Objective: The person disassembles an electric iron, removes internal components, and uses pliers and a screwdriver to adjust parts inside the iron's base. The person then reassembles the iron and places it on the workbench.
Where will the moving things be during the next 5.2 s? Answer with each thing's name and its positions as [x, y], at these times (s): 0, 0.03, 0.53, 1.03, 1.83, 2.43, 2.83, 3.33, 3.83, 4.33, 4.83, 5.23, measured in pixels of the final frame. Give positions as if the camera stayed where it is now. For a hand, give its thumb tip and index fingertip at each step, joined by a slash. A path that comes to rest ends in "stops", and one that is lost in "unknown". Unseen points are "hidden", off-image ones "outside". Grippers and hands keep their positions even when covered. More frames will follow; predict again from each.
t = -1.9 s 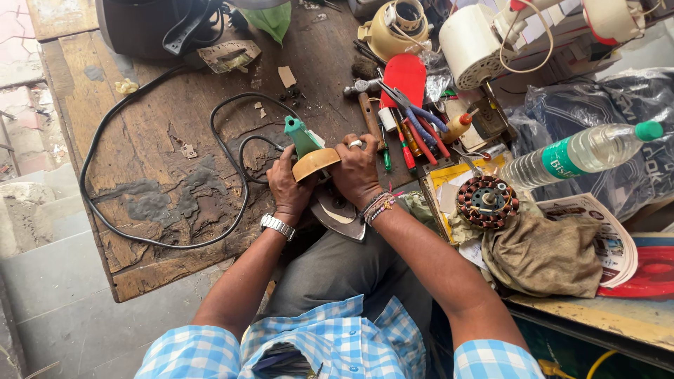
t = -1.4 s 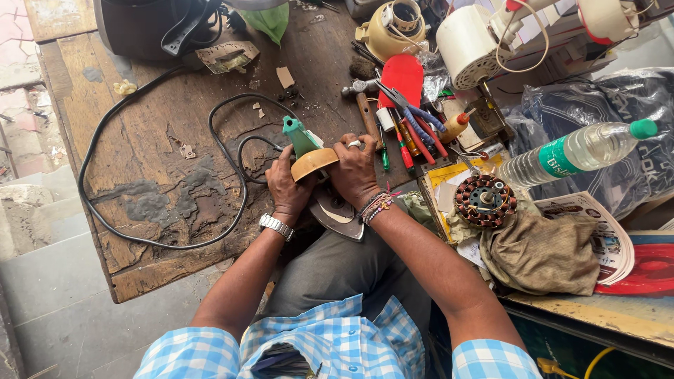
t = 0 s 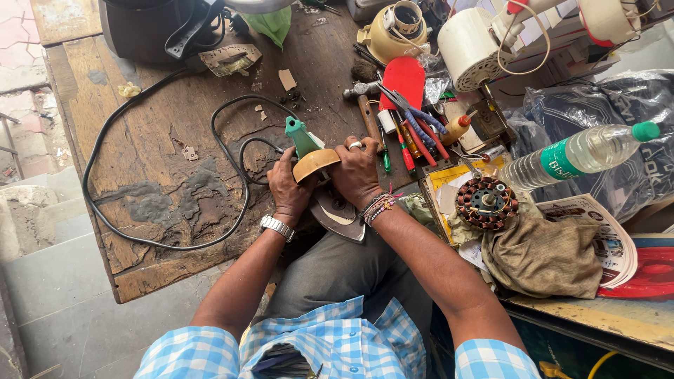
right hand: [335, 159]/[337, 163] [335, 159]/[336, 163] [329, 162]/[333, 158] [327, 168]/[333, 158] [344, 197]/[336, 187] [331, 209]/[325, 190] [323, 198]/[327, 184] [333, 180]/[339, 182] [334, 176]/[334, 183] [332, 176]/[333, 181] [326, 174]/[329, 178] [332, 177]/[335, 182]

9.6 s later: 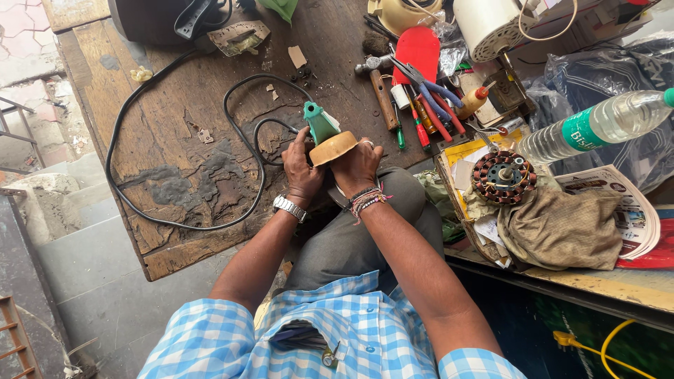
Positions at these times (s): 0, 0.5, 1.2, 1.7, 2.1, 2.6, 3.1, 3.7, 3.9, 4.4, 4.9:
right hand: [333, 151]/[339, 153] [336, 151]/[341, 153] [333, 150]/[333, 154] [333, 151]/[334, 156] [332, 151]/[333, 154] [333, 151]/[333, 154] [344, 165]/[347, 159] [337, 152]/[337, 138] [337, 149]/[337, 136] [339, 148]/[336, 135] [338, 169]/[346, 164]

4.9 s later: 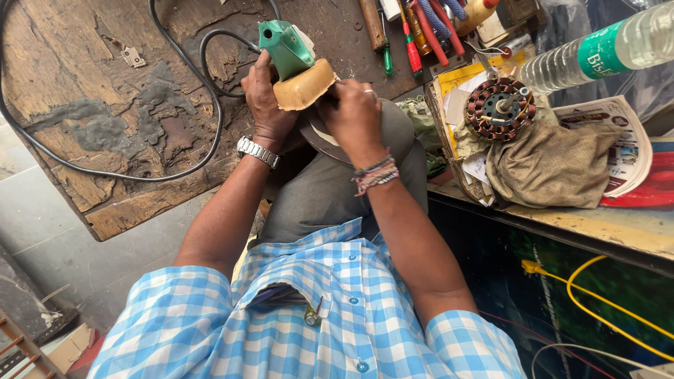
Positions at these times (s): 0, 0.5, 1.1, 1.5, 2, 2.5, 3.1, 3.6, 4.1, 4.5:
right hand: [321, 101]/[331, 94] [312, 88]/[334, 60] [312, 75]/[332, 60] [312, 79]/[329, 66] [318, 104]/[324, 91] [304, 96]/[321, 68] [311, 94]/[323, 65] [312, 94]/[321, 63] [309, 93]/[320, 66] [308, 96]/[320, 69]

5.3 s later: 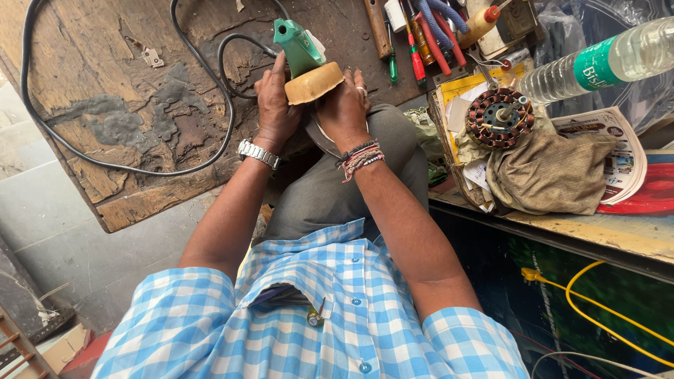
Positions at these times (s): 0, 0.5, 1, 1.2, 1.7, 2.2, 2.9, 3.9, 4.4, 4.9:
green and tan electric iron: [314, 83] [313, 81] [312, 82] [312, 80] [313, 77] [318, 90] [319, 93] [314, 74] [309, 75] [311, 66]
left hand: [304, 87]/[281, 50] [302, 87]/[278, 51] [303, 86]/[277, 46] [301, 88]/[281, 48] [305, 85]/[279, 46] [310, 89]/[282, 49] [316, 92]/[284, 52] [307, 85]/[285, 45] [287, 102]/[290, 103] [298, 91]/[309, 77]
right hand: [315, 97]/[329, 73] [318, 99]/[329, 72] [317, 90]/[327, 66] [319, 94]/[329, 69] [316, 96]/[330, 66] [319, 107]/[325, 90] [330, 165]/[337, 127] [324, 129]/[334, 104] [330, 124]/[339, 100] [326, 122]/[335, 100]

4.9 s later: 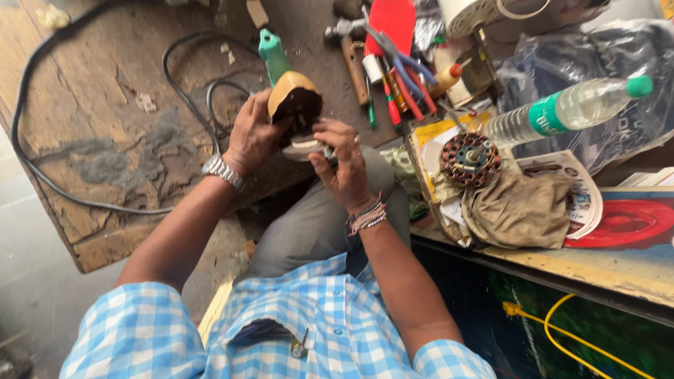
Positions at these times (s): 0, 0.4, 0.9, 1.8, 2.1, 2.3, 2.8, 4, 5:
green and tan electric iron: [296, 105] [295, 105] [296, 107] [302, 107] [302, 116] stops
blue-handled long-nose pliers: [398, 59] [398, 59] [398, 59] [398, 59] [398, 59] [398, 59] [398, 59] [395, 54] [356, 139]
left hand: [284, 127]/[294, 115] [285, 133]/[292, 116] [285, 130]/[296, 114] [272, 132]/[265, 115] [286, 123]/[252, 83] [288, 128]/[262, 84] [290, 125]/[255, 90] [299, 122]/[256, 91] [302, 121]/[256, 92]
right hand: [308, 154]/[318, 135] [307, 159]/[316, 139] [309, 161]/[320, 140] [313, 172]/[326, 147] [319, 191]/[328, 166] [331, 184]/[335, 168] [339, 180]/[340, 172] [384, 76]/[396, 51] [369, 161]/[370, 159]

